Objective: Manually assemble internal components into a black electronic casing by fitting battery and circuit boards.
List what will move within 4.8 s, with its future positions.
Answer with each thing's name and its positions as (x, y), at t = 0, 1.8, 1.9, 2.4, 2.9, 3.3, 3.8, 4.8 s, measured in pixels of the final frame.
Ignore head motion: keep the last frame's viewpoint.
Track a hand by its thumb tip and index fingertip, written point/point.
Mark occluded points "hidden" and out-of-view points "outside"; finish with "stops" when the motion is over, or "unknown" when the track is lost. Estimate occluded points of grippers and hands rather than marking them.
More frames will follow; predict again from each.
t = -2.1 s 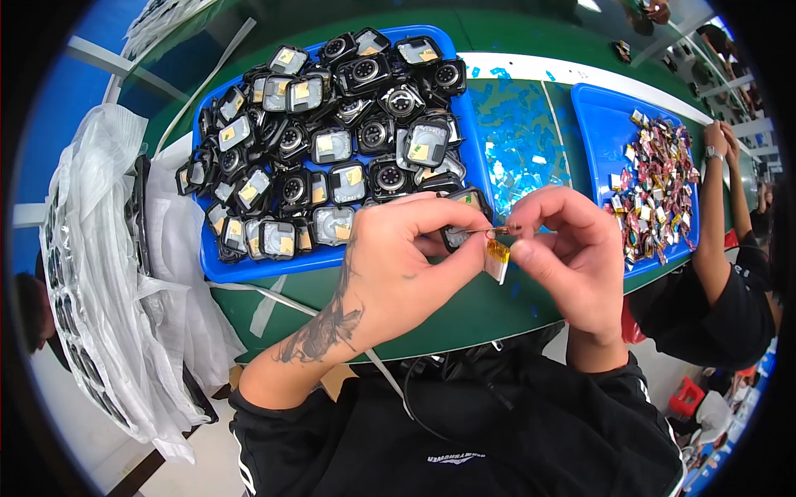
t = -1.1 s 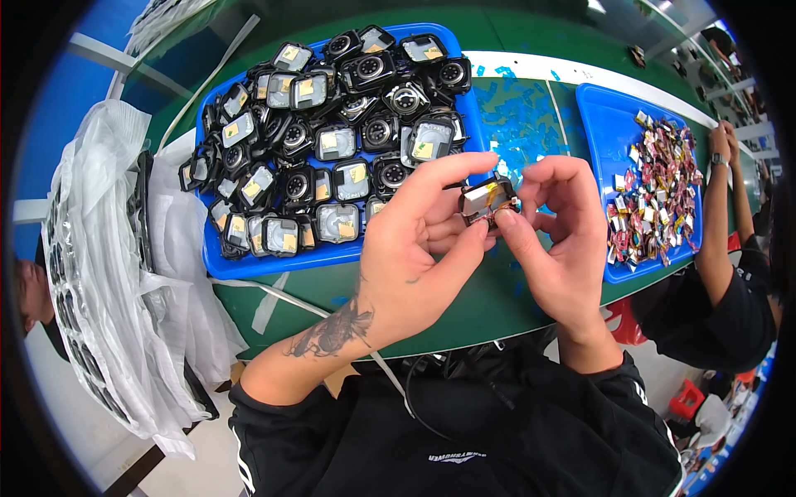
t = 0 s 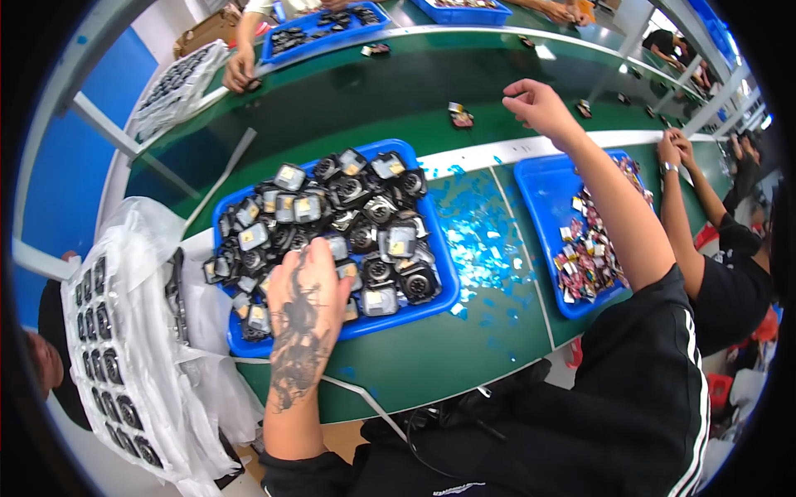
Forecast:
black smartwatch casing: (347, 276) (392, 263) (378, 260) (389, 258) (426, 270) (420, 283) (430, 286) (416, 275)
red circuit board with wired battery: hidden hidden hidden hidden (496, 298) (461, 306) (467, 309) (453, 284)
left hand: (341, 284)/(324, 260) (397, 272)/(388, 229) (392, 276)/(387, 234) (406, 285)/(413, 268) (460, 316)/(460, 277) (448, 314)/(449, 300) (447, 317)/(452, 303) (448, 295)/(448, 286)
right hand: (503, 103)/(504, 96) (619, 181)/(620, 182) (612, 176)/(610, 179) (605, 186)/(606, 191) (521, 269)/(520, 265) (474, 294)/(470, 294) (469, 295)/(471, 296) (454, 283)/(455, 273)

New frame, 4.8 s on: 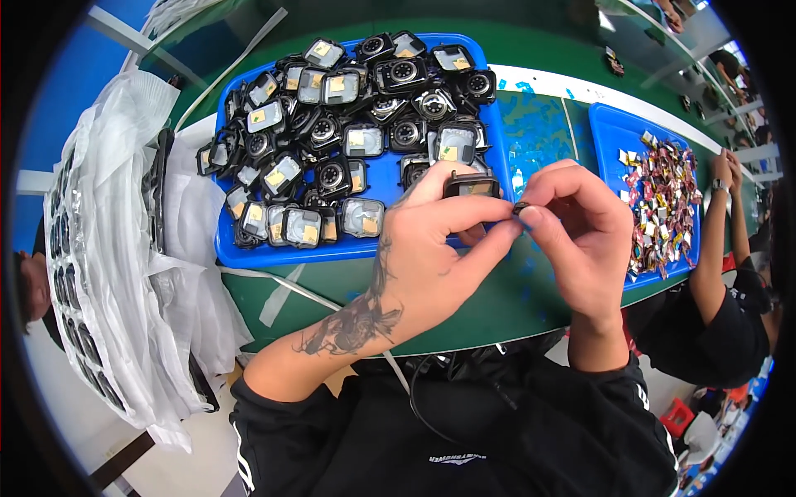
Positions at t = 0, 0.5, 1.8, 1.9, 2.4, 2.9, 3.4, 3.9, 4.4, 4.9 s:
black smartwatch casing: (471, 190) (476, 184) (544, 194) (540, 196) (527, 194) (525, 191) (520, 198) (523, 212) (522, 193) (505, 209)
red circuit board with wired battery: (519, 212) (528, 233) (553, 233) (542, 225) (530, 222) (524, 220) (517, 221) (522, 223) (528, 225) (534, 244)
left hand: (507, 226)/(509, 214) (530, 226)/(510, 219) (536, 222)/(542, 160) (525, 226)/(536, 167) (509, 233)/(525, 169) (517, 227)/(525, 165) (506, 234)/(520, 176) (502, 239)/(523, 185) (507, 217)/(520, 146) (496, 238)/(527, 219)
right hand: (522, 212)/(527, 199) (529, 206)/(534, 199) (557, 227)/(567, 215) (554, 221)/(566, 209) (543, 214)/(546, 205) (538, 215)/(541, 206) (532, 221)/(540, 215) (523, 226)/(567, 224) (547, 226)/(549, 202) (544, 226)/(538, 223)

